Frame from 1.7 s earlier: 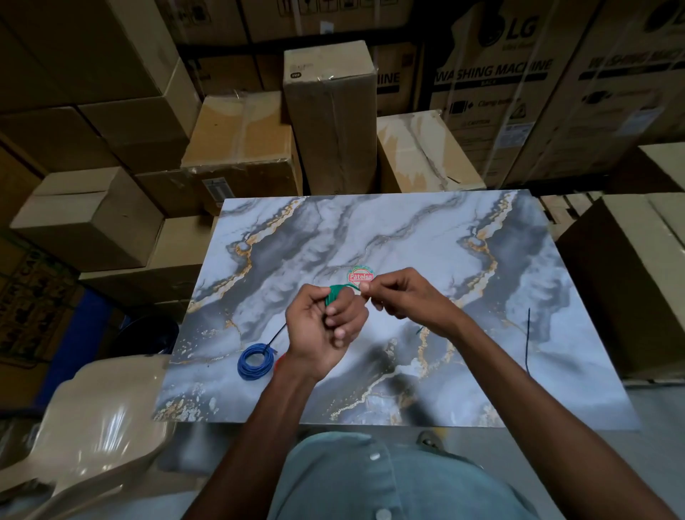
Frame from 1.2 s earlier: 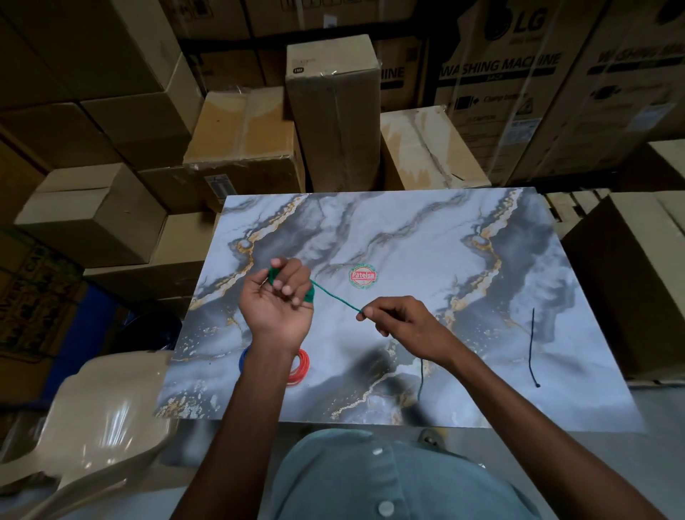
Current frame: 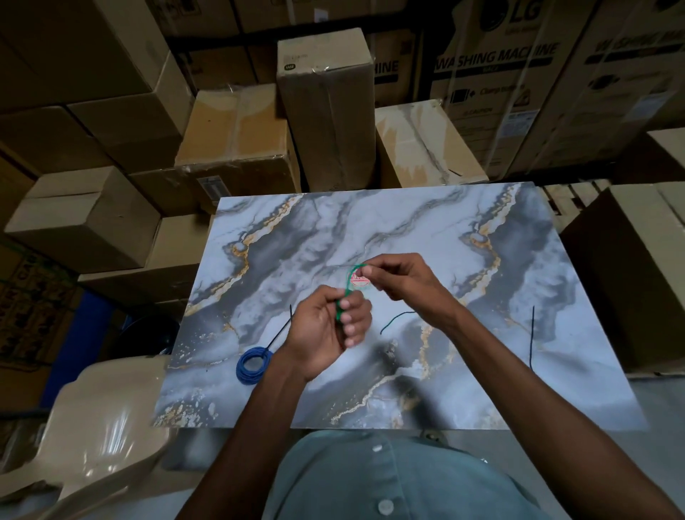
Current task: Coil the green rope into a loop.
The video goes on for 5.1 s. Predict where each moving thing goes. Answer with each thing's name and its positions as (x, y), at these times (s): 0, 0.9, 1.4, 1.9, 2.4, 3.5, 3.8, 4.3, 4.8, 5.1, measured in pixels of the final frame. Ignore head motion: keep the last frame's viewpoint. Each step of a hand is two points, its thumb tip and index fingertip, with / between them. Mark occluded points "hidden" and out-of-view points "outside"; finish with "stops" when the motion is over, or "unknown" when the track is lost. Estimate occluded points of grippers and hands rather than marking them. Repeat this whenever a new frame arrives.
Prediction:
green rope: (341, 305) (327, 301) (357, 320) (347, 325) (344, 329) (338, 300) (341, 301) (374, 335) (357, 325) (355, 324)
left hand: (347, 293)/(343, 306) (320, 281)/(342, 276) (355, 300)/(377, 321) (358, 297)/(347, 322) (350, 308)/(348, 325) (320, 276)/(353, 270) (321, 276)/(360, 277) (361, 288)/(406, 352) (344, 288)/(355, 349) (352, 287)/(356, 353)
right hand: (364, 270)/(359, 277) (360, 306)/(360, 322) (363, 281)/(372, 302) (382, 286)/(381, 302) (379, 284)/(374, 295) (368, 327)/(363, 335) (369, 335)/(374, 348) (368, 308)/(368, 310) (376, 307)/(357, 307) (376, 311)/(357, 303)

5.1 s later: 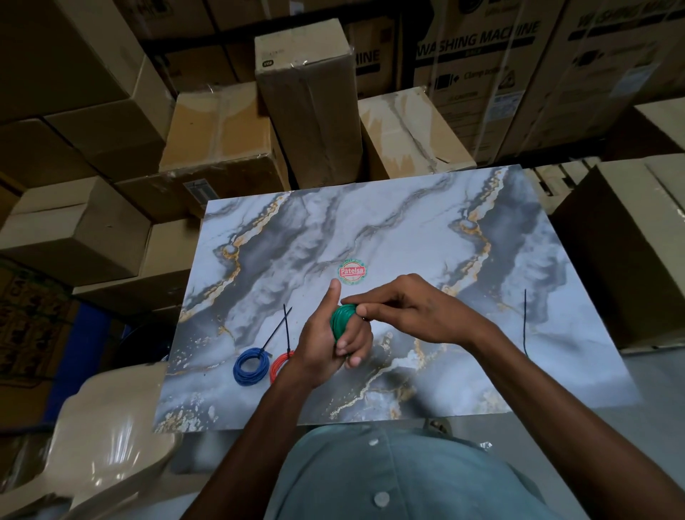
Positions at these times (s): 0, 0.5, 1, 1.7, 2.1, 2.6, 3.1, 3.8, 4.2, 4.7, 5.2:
green rope: (342, 319) (332, 318) (332, 321) (338, 303) (344, 310) (347, 309) (337, 295) (328, 299) (329, 305) (336, 307) (348, 322)
left hand: (338, 283)/(344, 348) (331, 282)/(343, 343) (328, 294)/(339, 350) (333, 282)/(321, 330) (341, 282)/(321, 335) (347, 283)/(324, 333) (335, 274)/(318, 320) (325, 273)/(305, 318) (324, 280)/(310, 324) (328, 282)/(322, 323) (338, 302)/(337, 336)
right hand: (363, 305)/(344, 298) (348, 299)/(337, 310) (341, 312)/(332, 322) (358, 315)/(346, 310) (353, 343)/(351, 322) (355, 341)/(356, 320) (347, 324)/(343, 304) (329, 334)/(335, 311) (332, 341)/(338, 316) (353, 302)/(342, 273) (347, 327)/(343, 298)

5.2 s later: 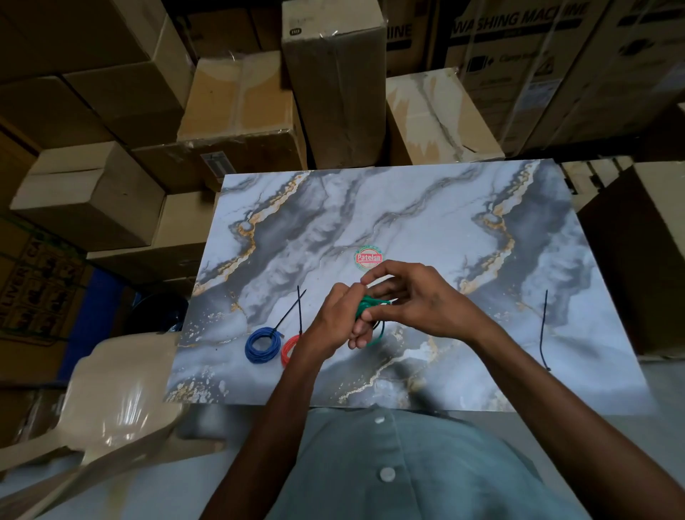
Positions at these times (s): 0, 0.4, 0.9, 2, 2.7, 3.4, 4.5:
green rope: (369, 311) (367, 336) (360, 327) (373, 315) (393, 312) (405, 320) (447, 331)
left hand: (359, 290)/(359, 325) (354, 308)/(357, 332) (341, 295)/(350, 316) (353, 286)/(367, 320) (380, 295)/(394, 313) (390, 306)/(410, 320) (438, 310)/(441, 333)
right hand: (369, 317)/(366, 286) (365, 335)/(363, 318) (364, 332)/(361, 291) (378, 312)/(378, 323) (398, 303)/(404, 308) (422, 307)/(421, 324) (478, 315)/(467, 329)

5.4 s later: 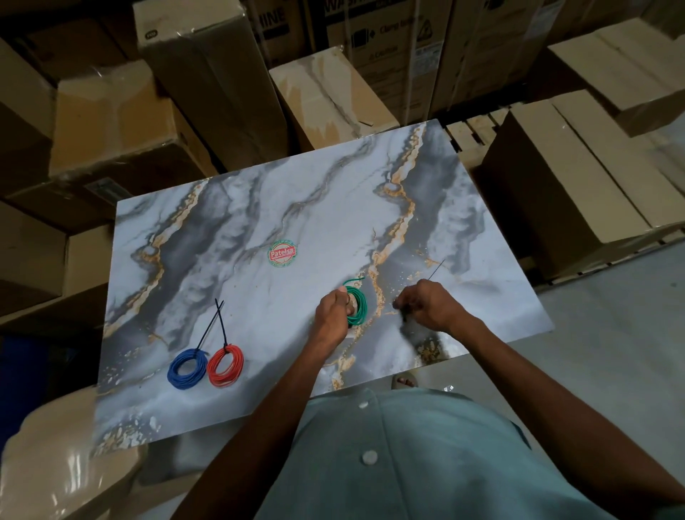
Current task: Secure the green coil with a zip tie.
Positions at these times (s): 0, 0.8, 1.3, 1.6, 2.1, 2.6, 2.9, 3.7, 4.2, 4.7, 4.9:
green rope: (355, 306) (325, 302) (299, 306) (292, 309) (295, 307) (294, 306) (301, 311) (302, 308) (298, 305) stops
black zip tie: (428, 278) (385, 315) (338, 320) (316, 318) (295, 310) (321, 338) (313, 331) (295, 322) (295, 325) (291, 319) (285, 322)
left hand: (341, 286)/(348, 307) (308, 286)/(316, 306) (281, 291)/(292, 310) (274, 295)/(285, 314) (275, 293)/(289, 308) (282, 295)/(293, 308) (288, 294)/(299, 309) (285, 294)/(301, 304) (283, 289)/(300, 297) (279, 288)/(296, 295) (277, 290)/(292, 297)
right hand: (418, 316)/(402, 309) (350, 294)/(341, 286) (305, 299)/(305, 304) (303, 312)/(296, 318) (302, 308)/(305, 307) (304, 313)/(297, 302) (301, 312)/(314, 296) (315, 290)/(302, 286) (302, 294)/(294, 281) (304, 289)/(292, 276) (302, 294)/(289, 277)

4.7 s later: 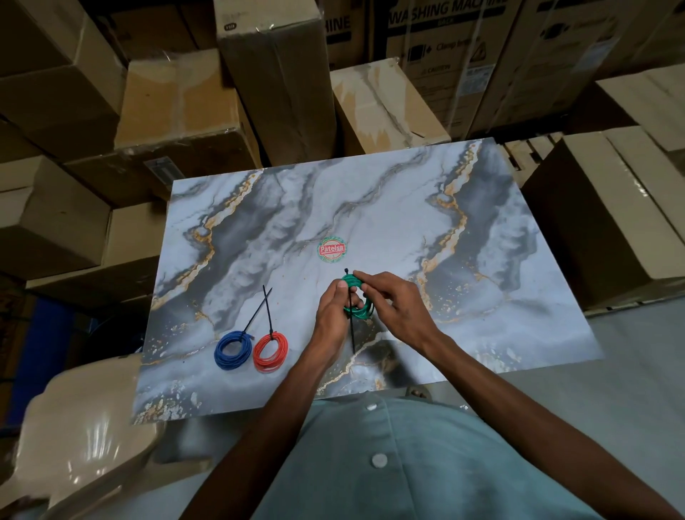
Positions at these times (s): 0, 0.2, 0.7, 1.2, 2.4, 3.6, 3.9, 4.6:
green rope: (359, 297) (356, 298) (346, 289) (359, 306) (360, 307) stops
black zip tie: (351, 313) (346, 315) (343, 313) (350, 261) (361, 285) stops
left hand: (341, 282)/(358, 290) (338, 284)/(354, 291) (332, 281)/(351, 285) (344, 280)/(356, 295) (344, 305)/(355, 306) (353, 291)/(363, 305) (353, 289)/(363, 302) (354, 286)/(363, 297)
right hand: (368, 285)/(357, 271) (366, 289)/(353, 272) (346, 317)/(341, 305) (353, 268)/(349, 256) (350, 266)/(347, 247) (369, 276)/(364, 278) (368, 274)/(362, 272) (369, 273)/(365, 267)

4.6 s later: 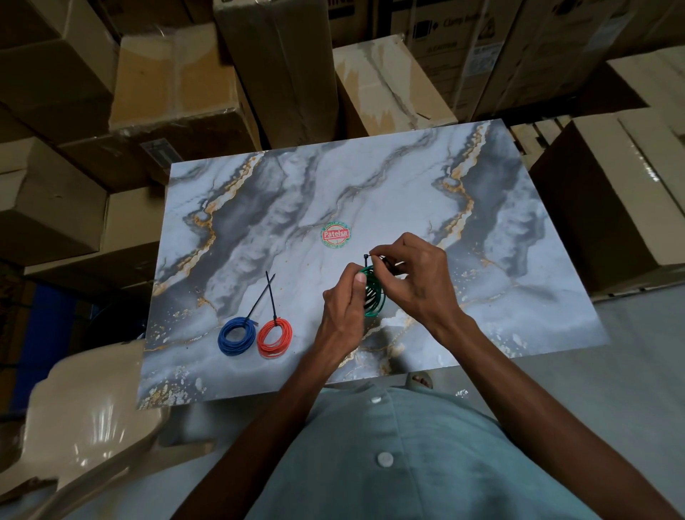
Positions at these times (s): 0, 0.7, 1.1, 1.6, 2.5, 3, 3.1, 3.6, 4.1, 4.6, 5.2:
green rope: (372, 294) (376, 305) (374, 301) (371, 298) (375, 303) (378, 303) (378, 303) (378, 311) (371, 310) (369, 308) (357, 293)
black zip tie: (370, 268) (380, 281) (377, 280) (376, 277) (382, 284) (386, 281) (385, 280) (391, 264) (383, 260) (386, 261) (348, 253)
left hand: (362, 271)/(370, 283) (365, 282)/(373, 293) (363, 279)/(370, 293) (358, 277)/(365, 288) (363, 282)/(369, 292) (366, 281)/(371, 294) (365, 281)/(372, 295) (373, 290)/(376, 305) (362, 284)/(369, 300) (358, 284)/(360, 300) (338, 273)/(353, 286)
right hand: (378, 258)/(373, 251) (382, 272)/(382, 269) (383, 269)/(380, 273) (378, 272)/(380, 264) (381, 278)/(383, 269) (387, 258)/(377, 268) (383, 262)/(375, 271) (395, 244)/(395, 249) (372, 274)/(366, 282) (375, 268)/(367, 274) (359, 300)/(353, 283)

